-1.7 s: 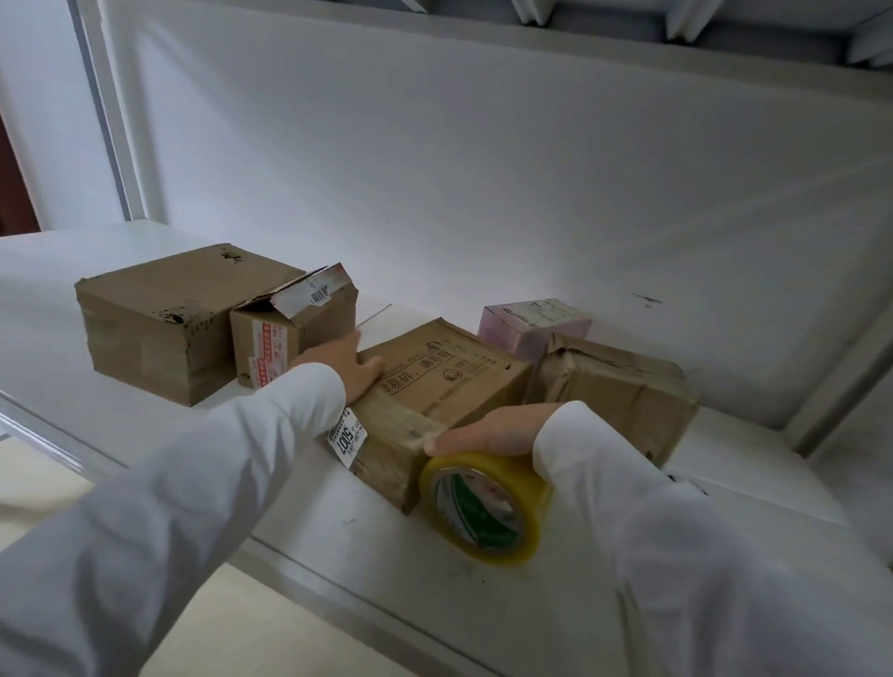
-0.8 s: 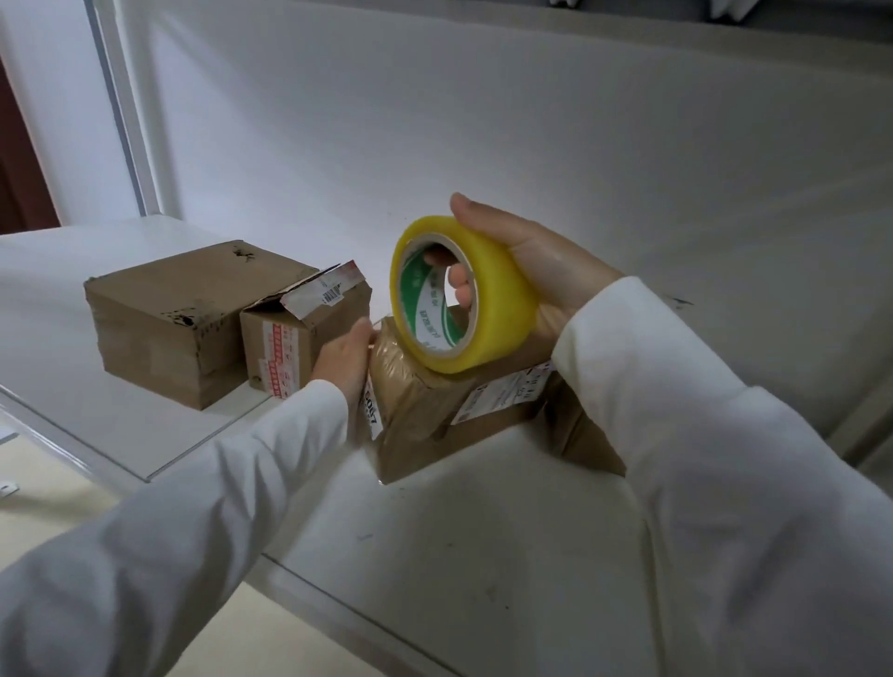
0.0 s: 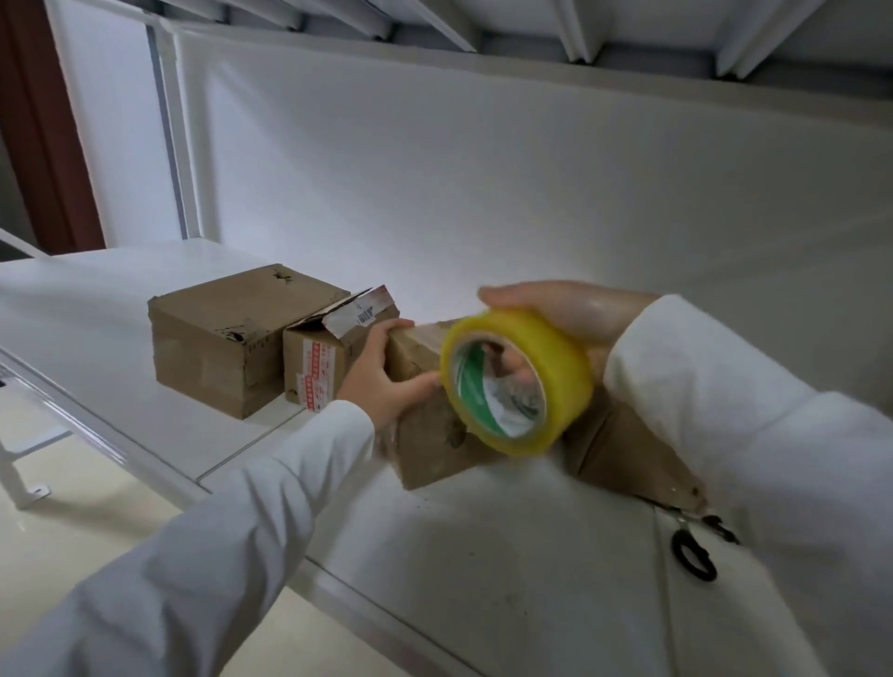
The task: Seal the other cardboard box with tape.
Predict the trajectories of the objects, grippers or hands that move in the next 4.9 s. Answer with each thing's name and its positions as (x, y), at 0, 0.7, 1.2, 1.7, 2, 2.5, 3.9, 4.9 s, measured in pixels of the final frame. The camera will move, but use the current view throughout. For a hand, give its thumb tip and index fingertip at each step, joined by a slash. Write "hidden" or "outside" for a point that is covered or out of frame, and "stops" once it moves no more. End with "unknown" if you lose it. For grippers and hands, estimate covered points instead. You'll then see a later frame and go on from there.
flat brown cardboard box with white labels: (444, 416) (491, 384) (495, 388) (497, 383) (500, 390) (502, 385) (464, 489) (484, 436)
yellow packing tape roll: (513, 381) (493, 501) (475, 490) (463, 472) (459, 484) (460, 498) (482, 421) (583, 534)
left hand: (456, 381)/(425, 323) (457, 379)/(424, 323) (441, 403)/(421, 315) (470, 388)/(443, 314) (472, 394)/(449, 322) (470, 387)/(442, 314) (419, 402)/(412, 408) (486, 408)/(465, 360)
right hand: (467, 293)/(470, 343) (450, 423)/(472, 445) (444, 409)/(450, 438) (424, 432)/(427, 460) (428, 432)/(432, 480) (422, 421)/(433, 456) (479, 347)/(472, 383) (527, 455)/(538, 445)

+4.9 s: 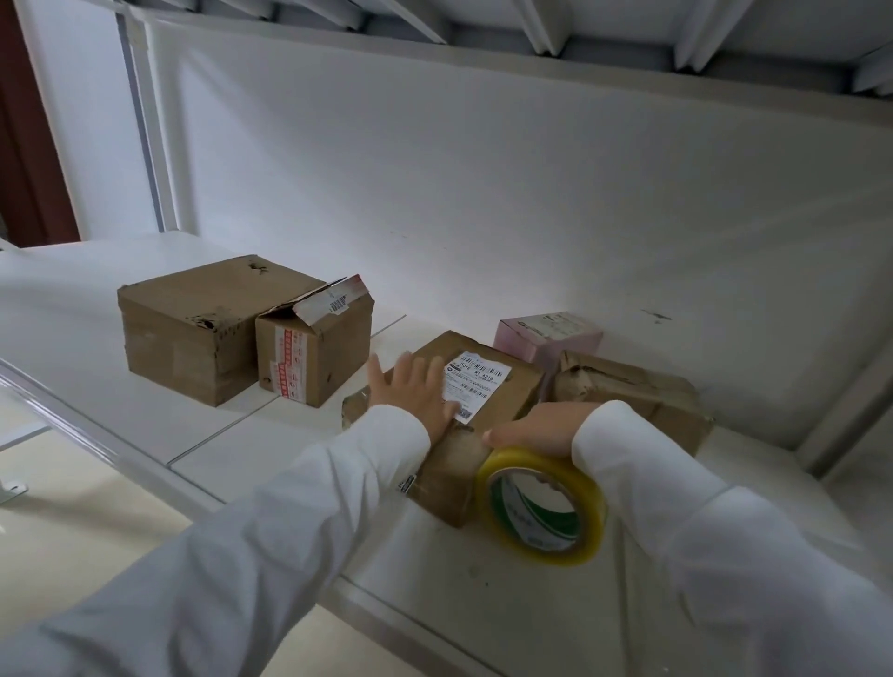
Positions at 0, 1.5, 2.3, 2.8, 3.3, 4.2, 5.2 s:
flat brown cardboard box with white labels: (453, 419) (450, 417) (442, 420) (442, 421) (442, 422) (462, 407) (466, 363)
yellow packing tape roll: (540, 505) (537, 509) (539, 510) (538, 512) (536, 514) (440, 296) (464, 423)
left hand: (455, 392)/(436, 346) (467, 403)/(460, 354) (419, 410)/(367, 390) unknown
right hand: (487, 432)/(502, 425) (509, 442)/(531, 461) (491, 446)/(516, 460) unknown

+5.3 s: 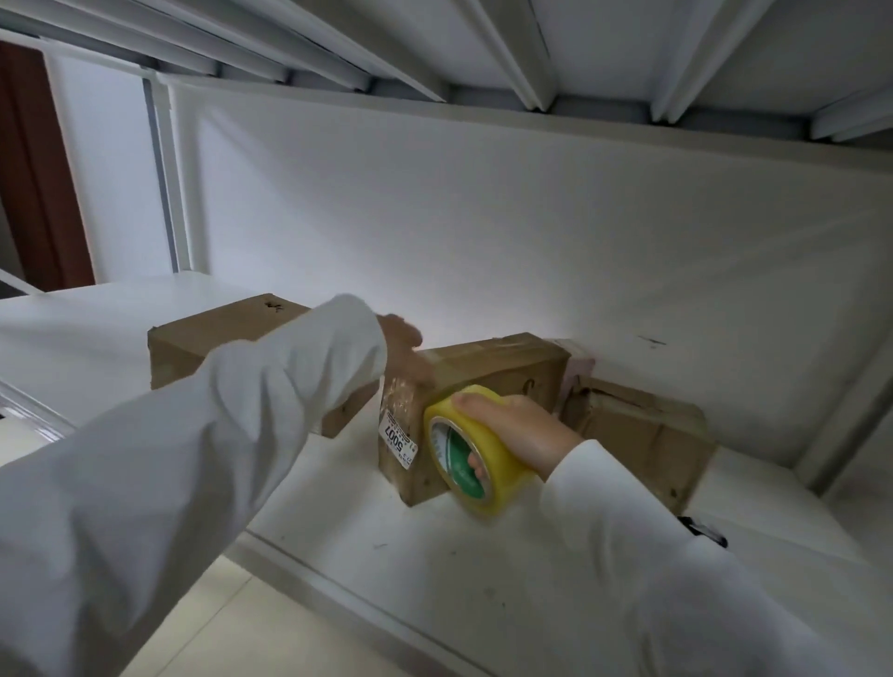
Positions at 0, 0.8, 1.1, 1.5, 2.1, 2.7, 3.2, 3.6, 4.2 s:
flat brown cardboard box with white labels: (474, 391) (450, 396) (448, 399) (447, 394) (446, 394) (471, 409) (466, 403) (461, 404) (458, 406)
yellow packing tape roll: (474, 448) (476, 454) (475, 462) (453, 479) stops
black-handled scissors: (700, 530) (700, 530) (700, 530) (700, 530) (670, 532) (565, 431) (529, 414) (515, 397) (503, 394)
left hand: (437, 355)/(416, 330) (468, 366)/(428, 344) (471, 373)/(434, 340) (469, 360)/(426, 331) (470, 363)/(427, 332) (479, 381)/(464, 343) (484, 383)/(463, 343) (478, 379)/(463, 340) (485, 384)/(464, 342)
right hand: (442, 397)/(450, 429) (472, 408)/(471, 424) (474, 419)/(470, 433) (558, 447)/(565, 479) (657, 541)/(665, 510) (587, 450)/(546, 434) (560, 442)/(524, 425) (547, 421)/(510, 409) (525, 405)/(499, 398)

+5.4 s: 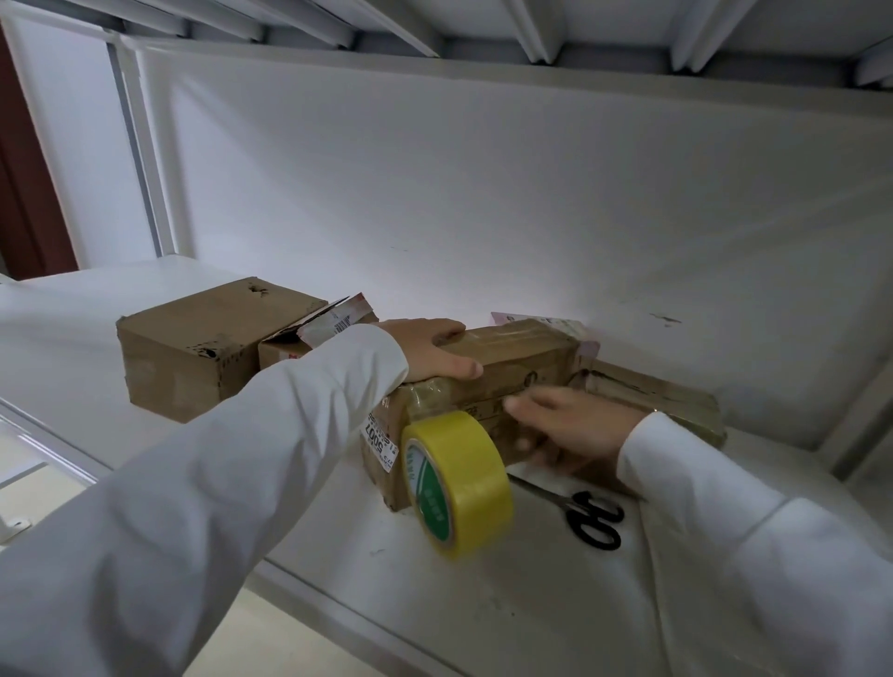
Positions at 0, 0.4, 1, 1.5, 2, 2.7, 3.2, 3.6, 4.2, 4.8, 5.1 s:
flat brown cardboard box with white labels: (472, 395) (476, 388) (472, 398) (473, 407) (473, 409) (473, 412) (476, 413) (473, 386) (473, 386) (472, 408) (454, 443)
yellow packing tape roll: (455, 482) (454, 484) (469, 518) (536, 503) (540, 504) (540, 505) (547, 510) (572, 507) (605, 530) (591, 513) (595, 509)
left hand: (482, 365)/(463, 322) (480, 365)/(465, 321) (482, 367)/(461, 326) (482, 388)/(447, 331) (415, 422)/(453, 326) (448, 413)/(451, 329) (482, 384)/(475, 351) (579, 442)/(565, 451) (604, 391)/(602, 391) (463, 377)/(417, 337) (464, 389)/(402, 387)
right hand: (497, 403)/(501, 427) (435, 407)/(430, 411) (467, 445)/(455, 449) (515, 425)/(506, 435) (522, 427)/(512, 435) (523, 424)/(510, 430) (536, 435)/(525, 444) (563, 410)/(544, 421) (560, 455)/(555, 425) (583, 432)/(564, 444) (589, 429)/(572, 436)

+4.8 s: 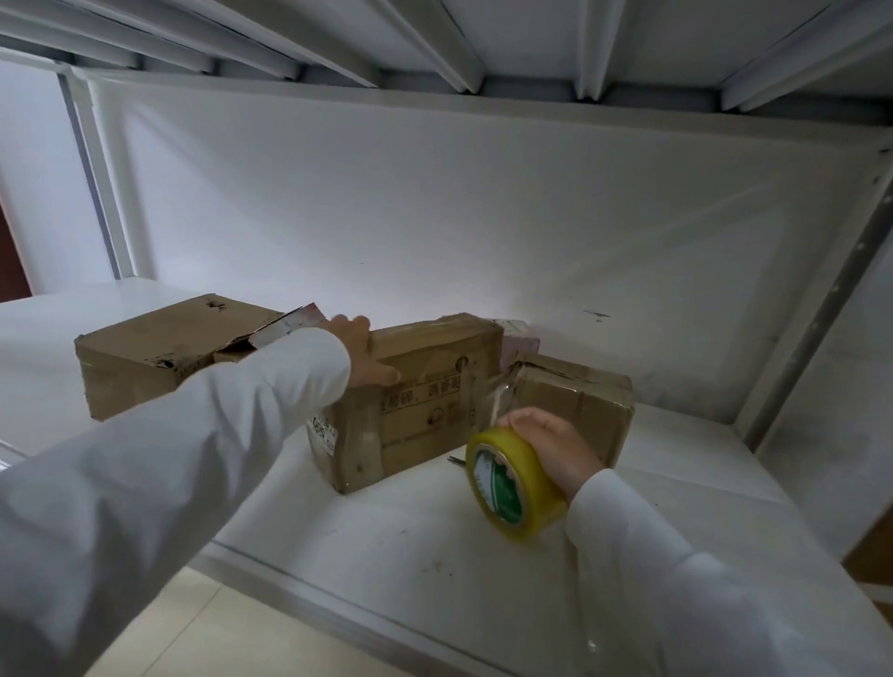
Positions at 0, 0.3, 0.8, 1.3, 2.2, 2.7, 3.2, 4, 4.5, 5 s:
flat brown cardboard box with white labels: (409, 398) (389, 426) (392, 458) (376, 469) (386, 431) (381, 450) (370, 455) (360, 500) (351, 495) (351, 495)
left hand: (402, 372)/(362, 339) (398, 380)/(347, 384) (390, 452)/(344, 370) (366, 392)/(309, 418) (396, 345)/(367, 357) (354, 473)/(324, 438) (372, 418)/(346, 384) (471, 401)/(456, 429) (480, 426)/(477, 436) (491, 419)/(486, 424)
right hand: (507, 413)/(491, 424) (512, 409)/(499, 417) (521, 415)/(507, 425) (490, 415)/(483, 423) stops

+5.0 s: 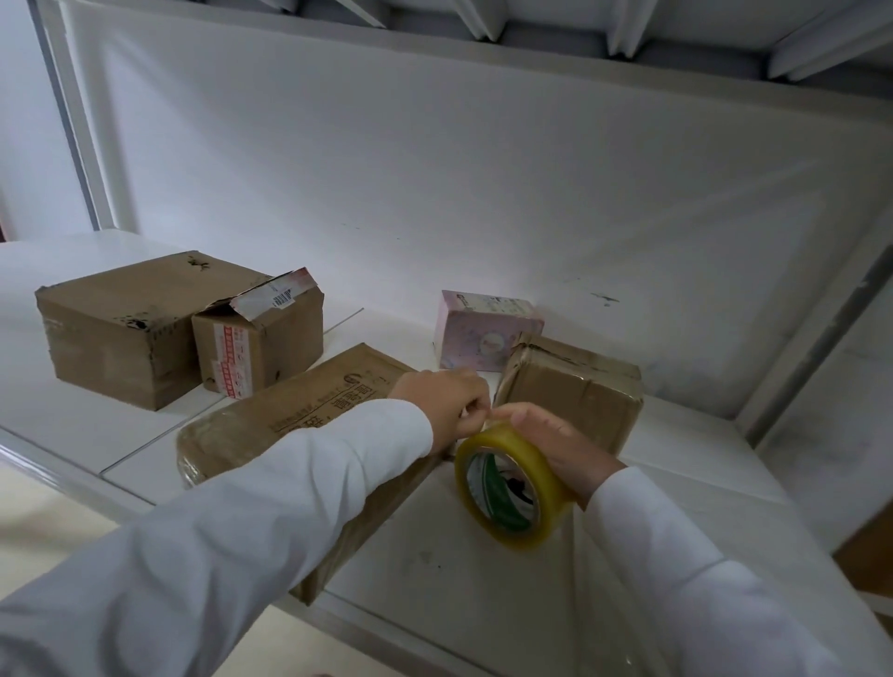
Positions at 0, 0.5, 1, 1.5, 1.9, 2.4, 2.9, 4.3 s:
yellow packing tape roll: (509, 483) (550, 494) (563, 467) (558, 453) (548, 447) (537, 458) (531, 455) (501, 459)
left hand: (492, 404)/(485, 409) (477, 380)/(484, 352) (487, 317)/(500, 399) (500, 390)/(494, 406) (481, 351)/(481, 388) (478, 367)/(471, 389) (487, 368)/(477, 405) (474, 363)/(472, 379)
right hand: (497, 405)/(479, 413) (497, 412)/(490, 421) (513, 391)/(497, 397) (508, 374)/(497, 386) (500, 371)/(487, 383) (491, 378)/(485, 387) (494, 373)/(482, 385) (484, 378)/(472, 382)

